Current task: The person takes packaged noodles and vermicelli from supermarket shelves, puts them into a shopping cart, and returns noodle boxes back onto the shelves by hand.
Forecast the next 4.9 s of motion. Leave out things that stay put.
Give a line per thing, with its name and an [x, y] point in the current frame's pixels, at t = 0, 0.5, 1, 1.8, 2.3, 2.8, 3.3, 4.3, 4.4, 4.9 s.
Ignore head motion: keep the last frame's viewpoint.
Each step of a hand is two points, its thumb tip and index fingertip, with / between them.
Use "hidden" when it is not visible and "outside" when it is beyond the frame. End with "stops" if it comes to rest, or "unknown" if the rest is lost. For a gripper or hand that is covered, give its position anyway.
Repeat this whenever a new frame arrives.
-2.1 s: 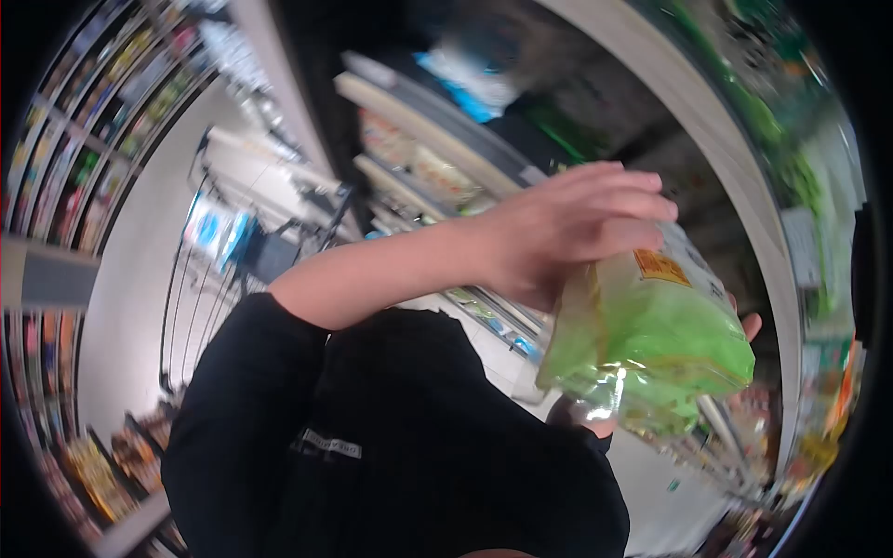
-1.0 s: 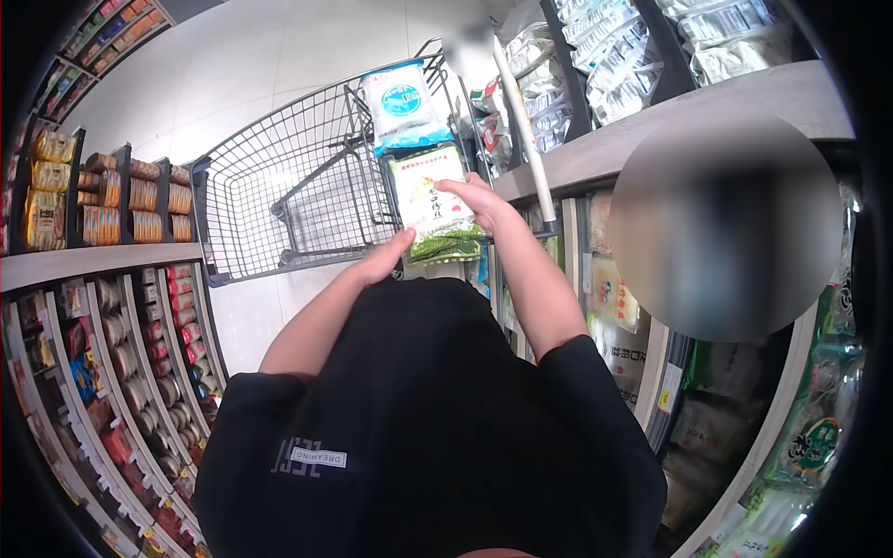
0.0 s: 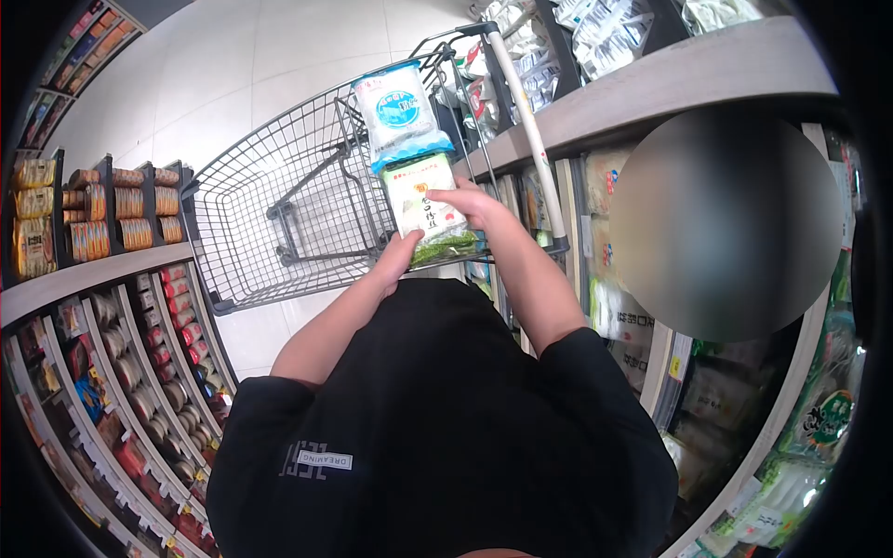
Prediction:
light green vermicelli bag: [688, 460] [688, 460] [688, 460] [688, 460] [682, 486] [676, 470] [471, 248] [450, 209] [460, 206] [452, 247]
left hand: [419, 231]/[421, 233] [429, 241]/[415, 236] [427, 251]/[394, 225] [667, 457]/[681, 452] [663, 476]/[685, 458] [630, 468]/[667, 439] [465, 262]/[447, 235] [435, 253]/[439, 219] [460, 250]/[469, 217] [619, 210]/[645, 193]
right hand: [429, 195]/[437, 185] [433, 205]/[447, 190] [425, 207]/[458, 194] [672, 496]/[676, 507] [668, 502]/[676, 514] [649, 490]/[687, 473] [488, 252]/[494, 223] [473, 225]/[483, 208] [531, 240]/[542, 230] [623, 277]/[640, 277]

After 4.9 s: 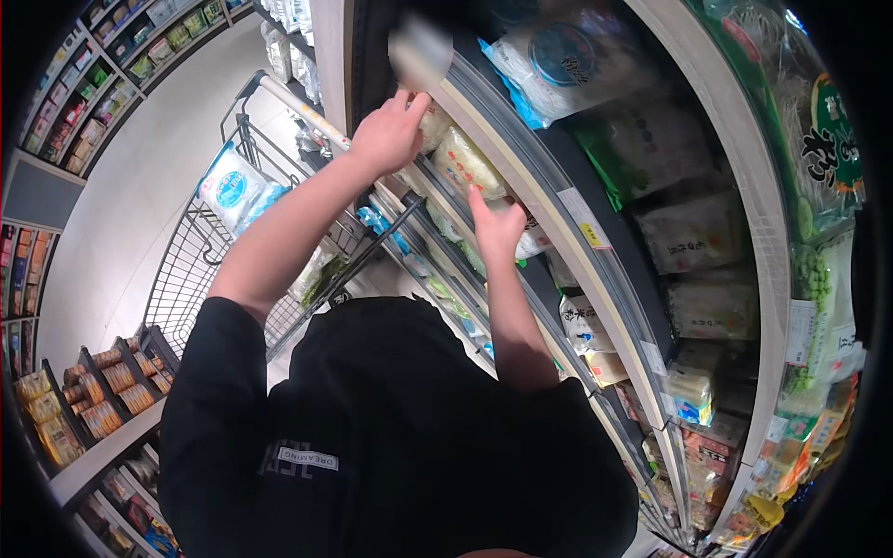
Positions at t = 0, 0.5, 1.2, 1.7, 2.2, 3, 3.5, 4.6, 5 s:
pale yellow vermicelli bag with red lettering: [467, 165] [464, 163] [445, 183] [414, 213] [260, 229] [241, 230] [241, 236] [264, 273] [287, 305]
wire shopping cart: [244, 244] [244, 244] [244, 244] [244, 244] [244, 244] [244, 244] [244, 244] [266, 305] [281, 326]
left hand: [414, 134]/[424, 99] [413, 136]/[422, 100] [391, 160]/[410, 126] [395, 241]/[394, 187] [245, 244]/[240, 239] [235, 256]/[221, 250] [229, 258]/[198, 250] [243, 273]/[209, 261] [273, 312]/[234, 292]
right hand: [472, 188]/[501, 175] [451, 195]/[483, 174] [448, 219]/[493, 183] [413, 262]/[468, 196] [239, 221]/[251, 165] [217, 206]/[230, 200] [216, 206]/[241, 191] [393, 238]/[402, 203] [426, 279]/[434, 247]

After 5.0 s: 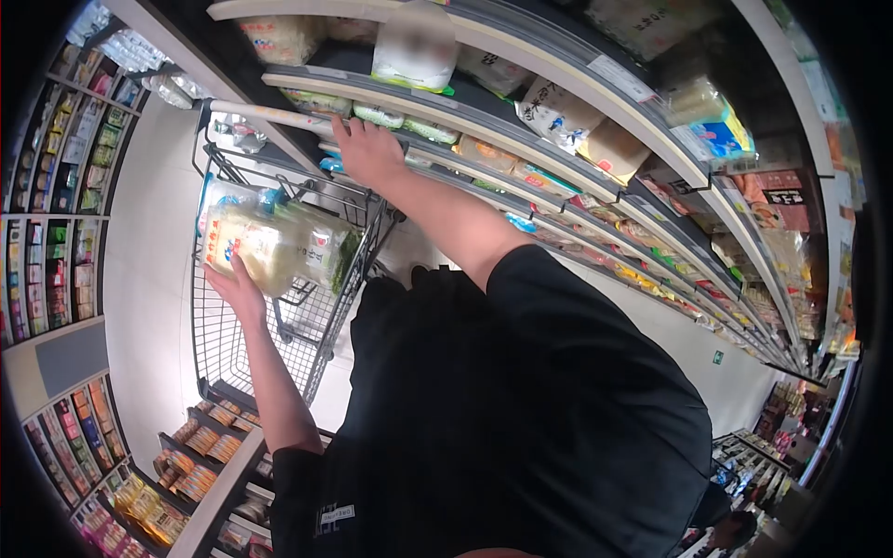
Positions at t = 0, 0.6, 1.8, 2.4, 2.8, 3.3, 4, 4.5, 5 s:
pale yellow vermicelli bag with red lettering: [251, 248] [263, 246] [239, 231] [239, 231] [239, 231] [247, 252] stops
white vermicelli bag with green edges: [414, 59] [414, 59] [418, 67] [426, 106] [322, 144] [314, 181] [309, 184] [328, 192] [328, 192]
left hand: [233, 254]/[204, 263] [243, 270]/[217, 270] [395, 54]/[395, 42] [405, 91]/[394, 68] [318, 213]/[290, 197] [318, 252]/[285, 225] [318, 229]/[301, 185] [364, 142]/[365, 105] [445, 46]/[449, 31]
right hand: [350, 148]/[341, 119] [433, 225]/[407, 221] [471, 94]/[479, 79] [458, 101]/[450, 78] [322, 154]/[329, 117] [305, 195]/[315, 154] [317, 191]/[321, 151] [498, 70]/[517, 63] [490, 79]/[507, 64]

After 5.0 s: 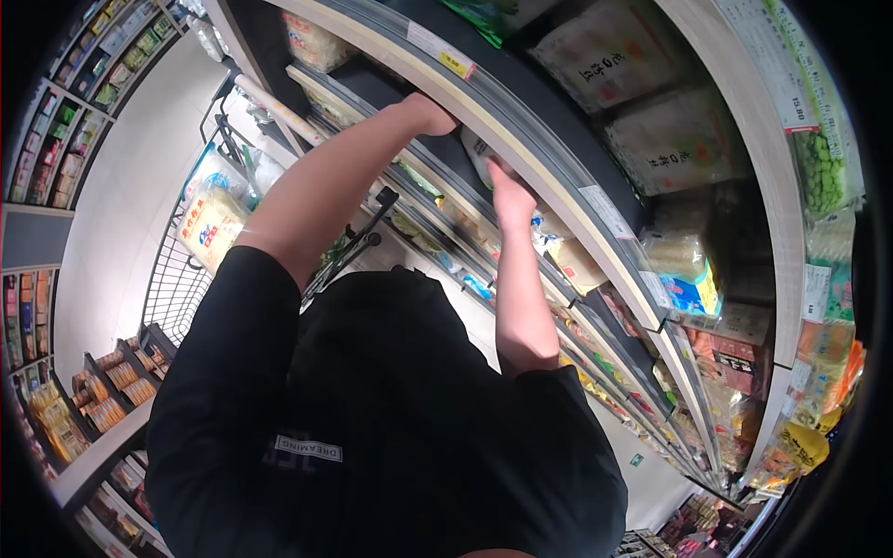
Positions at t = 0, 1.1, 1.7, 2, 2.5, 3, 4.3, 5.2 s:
pale yellow vermicelli bag with red lettering: [215, 230] [215, 230] [206, 243] [196, 247] [191, 250] [185, 253] [454, 466] [454, 466]
white vermicelli bag with green edges: [483, 153] [257, 130] [209, 143] [219, 145] [217, 160] [220, 158] [214, 178] [383, 314]
wire shopping cart: [216, 265] [216, 265] [216, 265] [216, 265] [216, 265] [217, 285] [237, 302] [304, 338]
left hand: [460, 109]/[471, 94] [228, 181]/[217, 163] [246, 244]/[222, 224] [244, 245]/[221, 223] [243, 244]/[221, 223] [227, 253]/[209, 234] [250, 199]/[244, 167] [325, 370]/[319, 364]
right hand: [487, 159]/[511, 148] [252, 126]/[261, 58] [199, 143]/[204, 95] [211, 146]/[215, 103] [215, 163]/[219, 120] [232, 133]/[253, 105] [365, 210]/[396, 214] [437, 261]/[449, 256]

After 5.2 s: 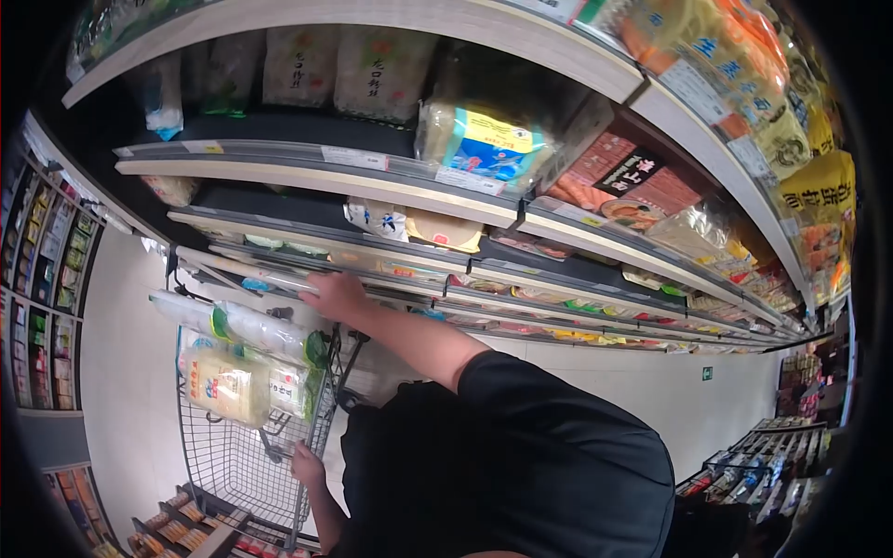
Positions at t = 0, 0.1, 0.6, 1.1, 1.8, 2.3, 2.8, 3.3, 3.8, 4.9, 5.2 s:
wire shopping cart: [254, 412] [259, 414] [277, 421] [289, 423] stops
reddish-brown noodle box: [624, 181] [624, 181] [624, 181] [624, 181] [624, 181] [640, 178] [642, 171] [650, 183] [660, 286] [274, 510] [256, 444]
left hand: [299, 442]/[296, 440] [307, 440]/[306, 439] [344, 449]/[342, 441] [360, 448]/[351, 438] [560, 277]/[558, 239] [631, 172]/[598, 105] [639, 188]/[601, 97] [636, 227]/[637, 137] [653, 326]/[655, 213] [260, 523]/[261, 517] [250, 452]/[250, 448]
right hand: [303, 294]/[315, 287] [309, 295]/[320, 286] [346, 301]/[355, 287] [367, 296]/[372, 281] [676, 253]/[704, 232] [696, 212]/[714, 199] [683, 215]/[714, 193] [684, 246]/[726, 199] [743, 279]/[745, 247] [294, 492]/[271, 470] [323, 496]/[317, 487]

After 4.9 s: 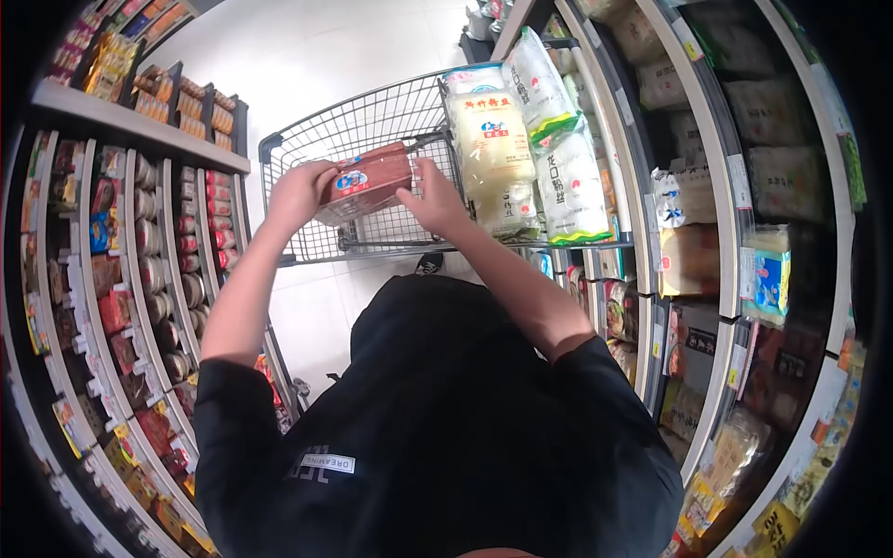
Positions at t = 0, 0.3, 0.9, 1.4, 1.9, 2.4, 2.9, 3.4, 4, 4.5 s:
reddish-brown noodle box: [363, 183] [402, 146] [402, 139] [429, 147] stops
noodle pack with blue and yellow label: [765, 275] [765, 275] [765, 275] [765, 275] [765, 275] [787, 296] [762, 266] [700, 230] [661, 232] [514, 326]
noodle pack with blue and yellow label: hidden hidden hidden hidden hidden hidden hidden [771, 267] [774, 263] [792, 267]
left hand: [333, 172]/[336, 171] [386, 140]/[386, 139] [412, 117]/[408, 120] [411, 95]/[411, 88] [766, 243]/[782, 214] [772, 281]/[790, 245] [765, 267]/[773, 216] [702, 224]/[693, 170] [658, 216]/[648, 173] [476, 321]/[487, 268]
right hand: [396, 200]/[409, 167] [434, 236]/[434, 225] [533, 282]/[534, 271] [690, 346]/[694, 337] [767, 332]/[777, 338] [772, 330]/[788, 339] [795, 311]/[798, 293] [802, 241]/[807, 232] [766, 272]/[777, 267] [779, 283]/[805, 282]

